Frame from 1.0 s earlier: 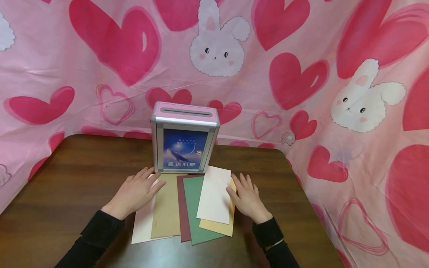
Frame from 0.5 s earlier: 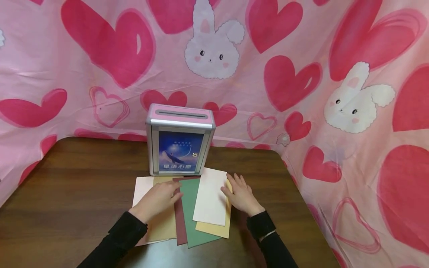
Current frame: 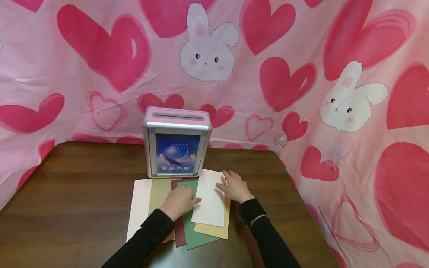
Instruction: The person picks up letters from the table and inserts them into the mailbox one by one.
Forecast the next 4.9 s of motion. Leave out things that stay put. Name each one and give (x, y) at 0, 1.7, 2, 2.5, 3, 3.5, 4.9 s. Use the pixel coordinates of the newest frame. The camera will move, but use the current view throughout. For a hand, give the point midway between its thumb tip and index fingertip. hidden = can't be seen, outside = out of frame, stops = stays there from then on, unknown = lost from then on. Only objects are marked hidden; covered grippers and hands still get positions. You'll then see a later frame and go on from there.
white envelope: (210, 197) (215, 194) (221, 193) (214, 176) (200, 155) (187, 110) (177, 106)
left hand: (193, 203) (202, 201) (202, 200) (194, 189) (181, 165) (165, 121) (160, 104)
right hand: (217, 179) (226, 171) (229, 167) (226, 165) (215, 152) (205, 103) (185, 94)

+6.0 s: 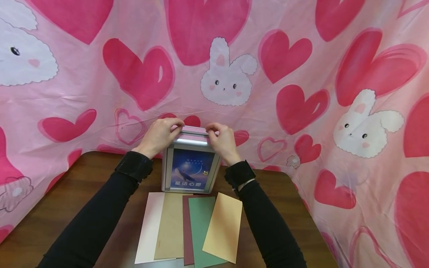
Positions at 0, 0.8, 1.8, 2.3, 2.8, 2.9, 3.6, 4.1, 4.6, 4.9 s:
yellow envelope: (224, 226) (224, 226) (224, 226) (226, 223) (225, 222) (225, 223) (222, 229) (223, 230) (226, 222) (228, 212)
left hand: (179, 128) (176, 135) (203, 210) (210, 230) (211, 234) (210, 234) (208, 233) (211, 233) (209, 229) (207, 224)
right hand: (204, 129) (212, 139) (235, 193) (237, 206) (236, 207) (235, 205) (236, 207) (237, 211) (237, 200) (237, 189)

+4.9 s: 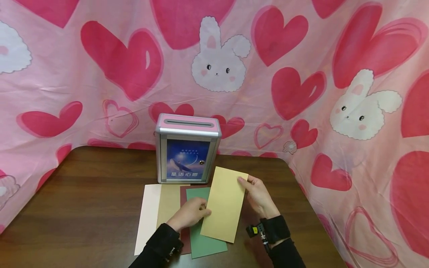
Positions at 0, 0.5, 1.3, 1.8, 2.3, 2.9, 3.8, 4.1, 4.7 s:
yellow envelope: (224, 204) (216, 183) (196, 119) (191, 109) (190, 113) (188, 120) hidden hidden hidden
left hand: (204, 215) (195, 198) (172, 122) (172, 114) (170, 117) (170, 107) (170, 117) (171, 121) (161, 143)
right hand: (233, 179) (226, 168) (213, 112) (202, 98) (198, 100) (195, 111) (205, 118) (207, 124) (214, 159)

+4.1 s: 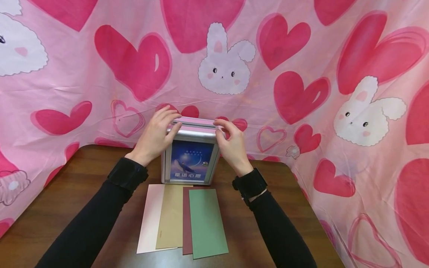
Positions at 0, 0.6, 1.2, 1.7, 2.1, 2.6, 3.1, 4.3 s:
green envelope: (208, 222) (208, 222) (208, 222) (208, 222) (208, 223) (210, 221) (211, 218) (209, 183)
left hand: (178, 121) (168, 143) (180, 182) (184, 189) (186, 192) (193, 194) (197, 198) (192, 166)
right hand: (212, 126) (218, 161) (214, 191) (218, 231) (218, 247) (218, 249) (216, 243) (219, 208)

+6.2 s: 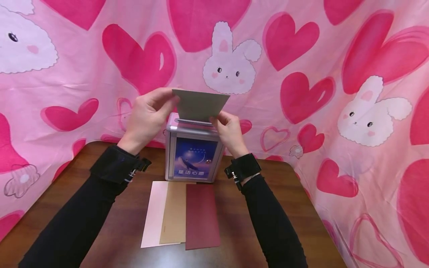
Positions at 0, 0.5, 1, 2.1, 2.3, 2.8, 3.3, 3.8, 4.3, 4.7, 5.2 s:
green envelope: (198, 106) (202, 107) (201, 120) hidden hidden hidden hidden hidden hidden hidden hidden
dark red envelope: (202, 215) (202, 215) (202, 215) (202, 215) (202, 215) (202, 215) (202, 215) (202, 215) (202, 215) (212, 214) (209, 212)
left hand: (178, 95) (181, 89) (182, 105) (186, 124) (188, 124) (196, 131) (195, 153) (188, 179) (186, 189) (186, 193) (189, 188)
right hand: (205, 115) (209, 116) (214, 107) (206, 125) (205, 126) (204, 130) (215, 149) (223, 189) (209, 223) (205, 231) (209, 226)

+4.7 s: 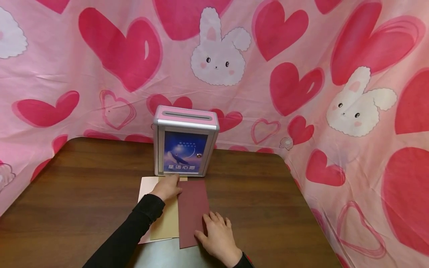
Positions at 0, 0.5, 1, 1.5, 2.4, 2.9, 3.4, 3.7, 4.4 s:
dark red envelope: (194, 213) (195, 212) (198, 204) (195, 194) (194, 180) (195, 167) (190, 126) (187, 109) (189, 99)
left hand: (176, 188) (179, 184) (183, 176) (179, 169) (164, 191) (162, 197) (155, 147) (159, 113) (166, 81)
right hand: (196, 226) (199, 221) (208, 208) (203, 211) (206, 176) (208, 154) (201, 121) (199, 111) (195, 110)

